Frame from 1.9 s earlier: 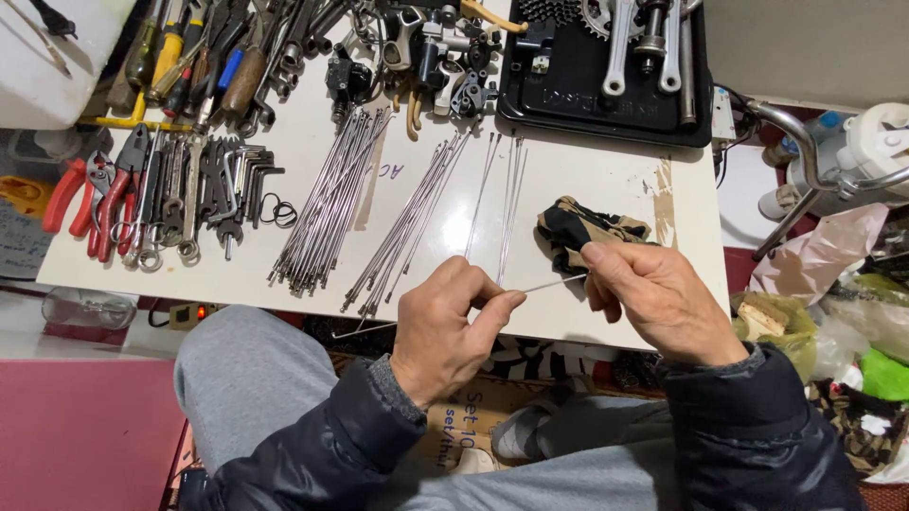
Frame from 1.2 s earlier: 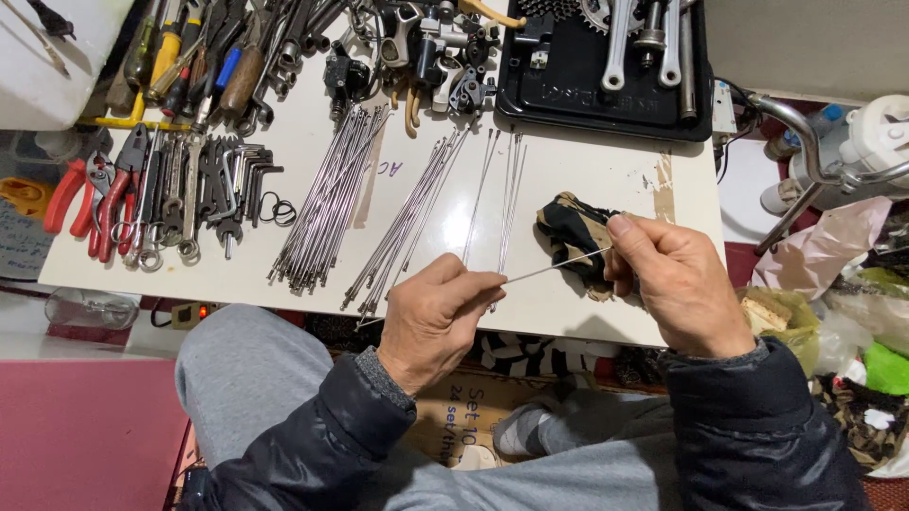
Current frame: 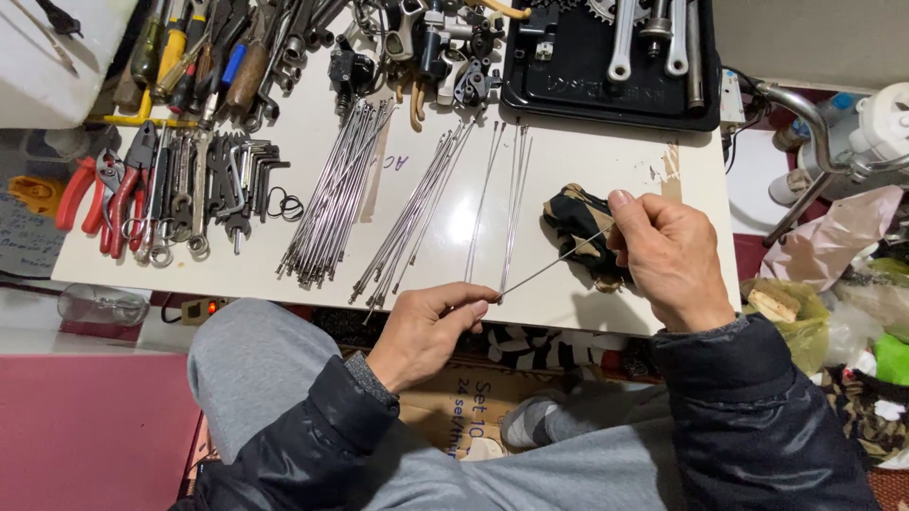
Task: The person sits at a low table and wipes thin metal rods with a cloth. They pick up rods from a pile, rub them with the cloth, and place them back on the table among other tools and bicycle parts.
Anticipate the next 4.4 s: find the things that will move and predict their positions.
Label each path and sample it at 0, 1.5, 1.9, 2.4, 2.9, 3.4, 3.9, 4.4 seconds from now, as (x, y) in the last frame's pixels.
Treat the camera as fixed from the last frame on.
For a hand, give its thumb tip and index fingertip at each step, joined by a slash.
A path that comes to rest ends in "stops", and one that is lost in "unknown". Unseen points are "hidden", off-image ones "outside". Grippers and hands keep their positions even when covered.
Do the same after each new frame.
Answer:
black and tan camouflage cloth: (585, 231) (585, 231) (585, 231) (585, 231) (597, 229) (644, 203) (629, 206) (656, 217)
thin metal spoke: (557, 261) (532, 215) stops
thin metal spoke: hidden hidden hidden hidden (418, 211) (430, 208) (466, 240) (464, 229)
left hand: (482, 304)/(496, 298) (482, 241)/(478, 232) (484, 246)/(483, 236) (429, 239)/(418, 224) (389, 239)/(388, 236) (391, 252)/(400, 255) (457, 233)/(456, 229) (446, 249)/(438, 261)
right hand: (614, 193)/(609, 238) (515, 264)/(528, 275) (523, 258)/(529, 267) (556, 239)/(565, 230) (590, 250)/(596, 217) (658, 207)/(678, 181) (646, 222)/(652, 183) (665, 218)/(688, 188)

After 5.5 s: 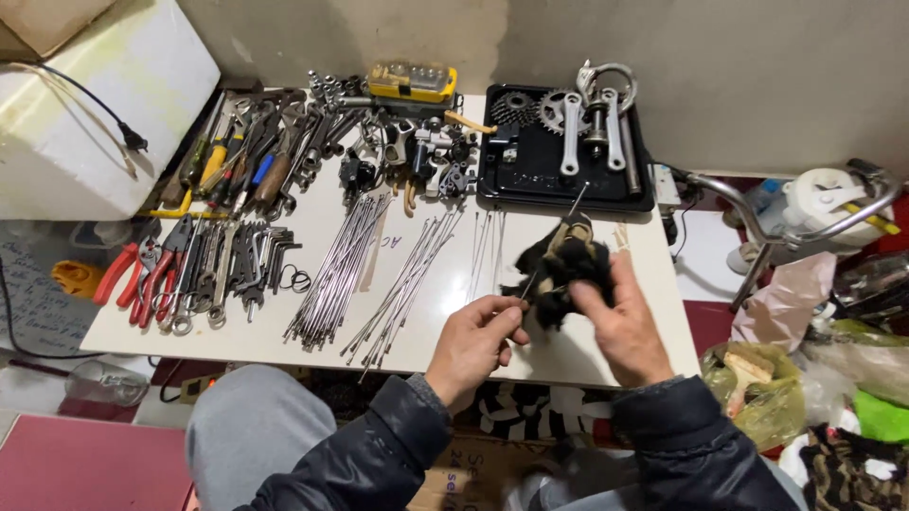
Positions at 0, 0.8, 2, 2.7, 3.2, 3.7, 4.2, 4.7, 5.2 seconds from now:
black and tan camouflage cloth: (565, 270) (570, 295) (526, 208) (540, 208) (576, 194) (554, 203) (538, 208) (569, 192) (588, 182)
thin metal spoke: (554, 244) (577, 287) (559, 203) (563, 204) (561, 210) (571, 191) (569, 189) (575, 200) (576, 207)
left hand: (515, 312)/(523, 305) (521, 342)/(532, 342) (498, 253)/(511, 252) (506, 247)/(517, 243) (502, 248)/(510, 252) (515, 240)/(525, 242) (520, 241)/(527, 244) (524, 250)/(536, 256) (522, 254)/(535, 262)
right hand: (568, 284)/(570, 259) (577, 278)/(578, 254) (560, 184)/(558, 188) (559, 189)/(558, 177) (615, 164)/(599, 167) (566, 185)/(573, 190) (549, 195)/(551, 198) (592, 175)/(592, 174) (600, 161)/(603, 158)

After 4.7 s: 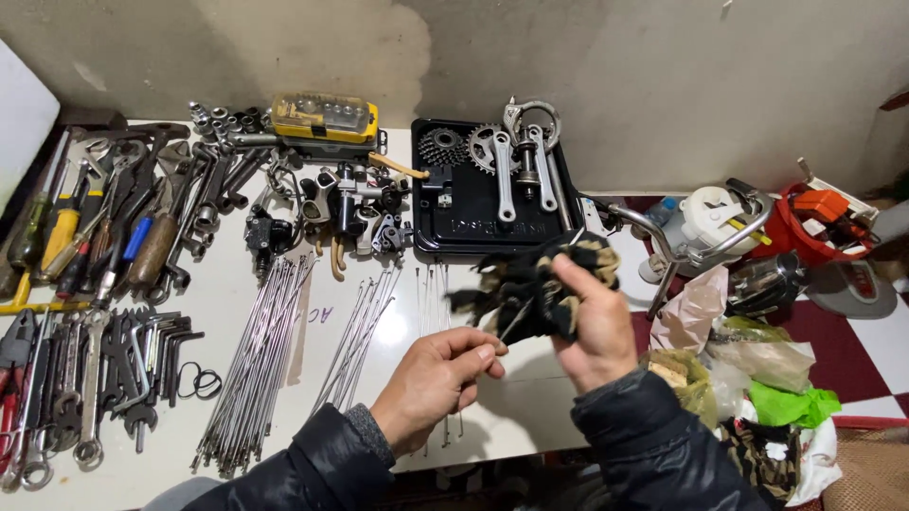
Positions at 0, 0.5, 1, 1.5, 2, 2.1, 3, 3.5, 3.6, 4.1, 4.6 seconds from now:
black and tan camouflage cloth: (537, 287) (558, 278) (549, 283) (539, 281) (544, 286) (544, 289) (489, 348) (513, 333) (519, 325) (522, 319) (499, 332)
thin metal spoke: (540, 287) (540, 292) (533, 292) (526, 288) (472, 244) (472, 237) (471, 250) (496, 245) (521, 253) (534, 284) (534, 274)
left hand: (493, 350)/(506, 356) (490, 354)/(503, 358) (488, 355)/(499, 352) (486, 349)/(491, 337) (451, 305)/(454, 302) (450, 304)/(459, 304) (473, 308)/(468, 317) (466, 304)/(486, 322) (477, 314)/(494, 335) (489, 340)/(496, 351) (485, 328)/(486, 341)
right hand: (556, 261)/(555, 259) (564, 248)/(565, 242) (553, 253)/(561, 246) (548, 250)/(555, 247) (554, 253)/(556, 246) (552, 264)/(552, 255) (520, 388)/(494, 361) (535, 314)/(519, 304) (530, 316)/(515, 297) (529, 270)/(532, 270) (512, 295)/(515, 290)

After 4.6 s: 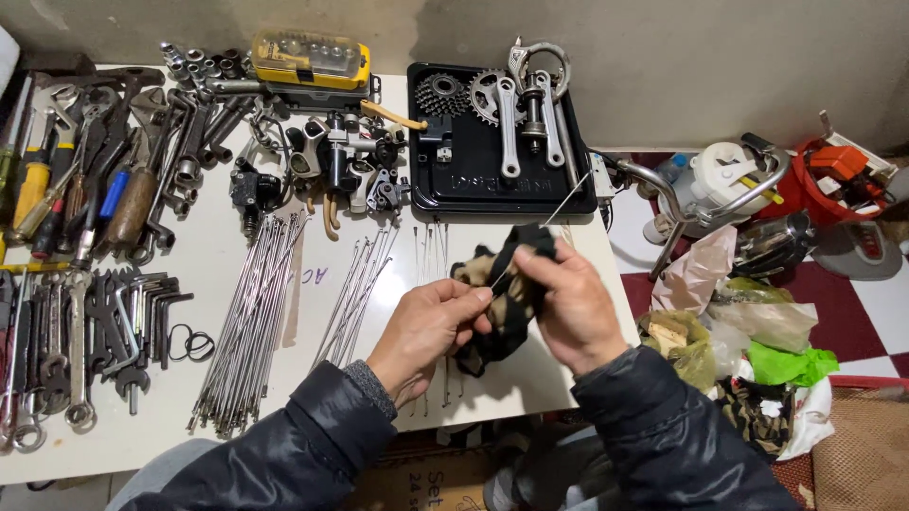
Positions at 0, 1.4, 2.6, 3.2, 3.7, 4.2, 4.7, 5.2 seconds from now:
black and tan camouflage cloth: (503, 292) (537, 276) (517, 293) (509, 296) (507, 287) (552, 257) (508, 301) (488, 360)
thin metal spoke: (541, 230) (542, 256) (539, 245) (538, 239) (539, 231) (550, 253) (523, 254) (523, 342)
left hand: (487, 288)/(488, 301) (495, 311)/(488, 319) (494, 302)/(484, 311) (493, 298)/(490, 311) (490, 291)/(496, 300) (496, 312)/(502, 315) (452, 274)/(453, 250) (459, 284)/(462, 278)
right hand: (517, 253)/(521, 247) (575, 216)/(581, 215) (541, 236)/(550, 235) (520, 235)/(528, 231) (512, 262)/(522, 256) (562, 214)/(569, 212) (514, 266)/(520, 260) (498, 315)/(484, 311)

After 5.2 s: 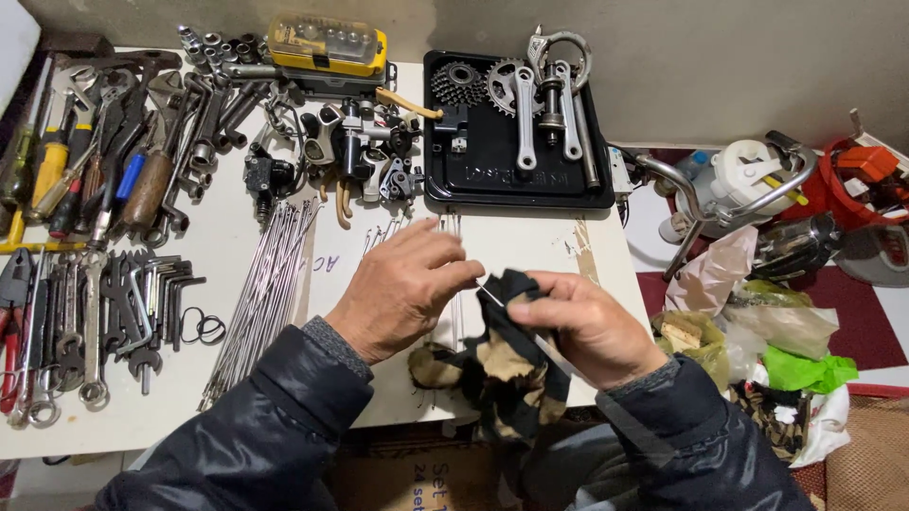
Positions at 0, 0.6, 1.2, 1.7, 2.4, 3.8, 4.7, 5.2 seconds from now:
black and tan camouflage cloth: (500, 355) (515, 283) (517, 283) (565, 260) (577, 261) (585, 265) (549, 283) (569, 272)
thin metal spoke: (537, 338) (583, 221) (580, 216) (579, 242) (582, 247) (577, 254) (576, 240) (574, 255)
left hand: (473, 276)/(475, 270) (503, 289)/(519, 286) (507, 295)/(509, 285) (507, 312)/(510, 305) (505, 310)/(511, 306) (497, 307)/(505, 314) (496, 305)/(497, 302) (495, 315)/(493, 311)
right hand: (512, 309)/(497, 305) (535, 246)/(521, 250) (531, 247)/(522, 264) (613, 189)/(598, 207) (618, 195)/(601, 208) (643, 188)/(634, 200) (569, 221)/(567, 240) (637, 191)/(629, 198)

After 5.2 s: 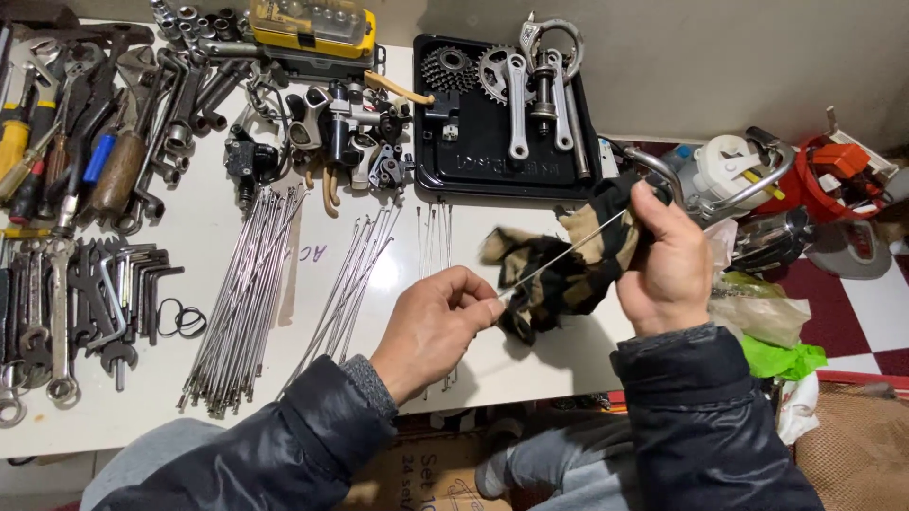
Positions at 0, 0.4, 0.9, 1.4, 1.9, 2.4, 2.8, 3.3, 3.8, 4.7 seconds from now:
black and tan camouflage cloth: (568, 264) (511, 305) (559, 273) (518, 299) (510, 355) (527, 313) (524, 310) (502, 315) (556, 291) (560, 297)
thin metal spoke: (574, 247) (566, 210) (573, 251) (563, 217) (514, 345) (523, 208) (554, 244) (545, 235) (460, 244) (468, 251)
left hand: (493, 308)/(491, 303) (496, 292)/(500, 294) (499, 315)/(511, 321) (504, 313)/(516, 315) (477, 272)/(503, 247) (436, 295)/(448, 278) (489, 328)/(498, 314) (488, 323)/(489, 309) (436, 328)/(438, 321) (447, 310)/(450, 291)
right hand: (639, 182)/(630, 190) (497, 255)/(501, 276) (590, 210)/(571, 219) (530, 244)/(527, 259) (496, 341)/(468, 339) (568, 240)/(546, 261) (548, 225)/(531, 256) (513, 259)/(514, 279) (599, 222)/(590, 225) (590, 242)/(587, 255)

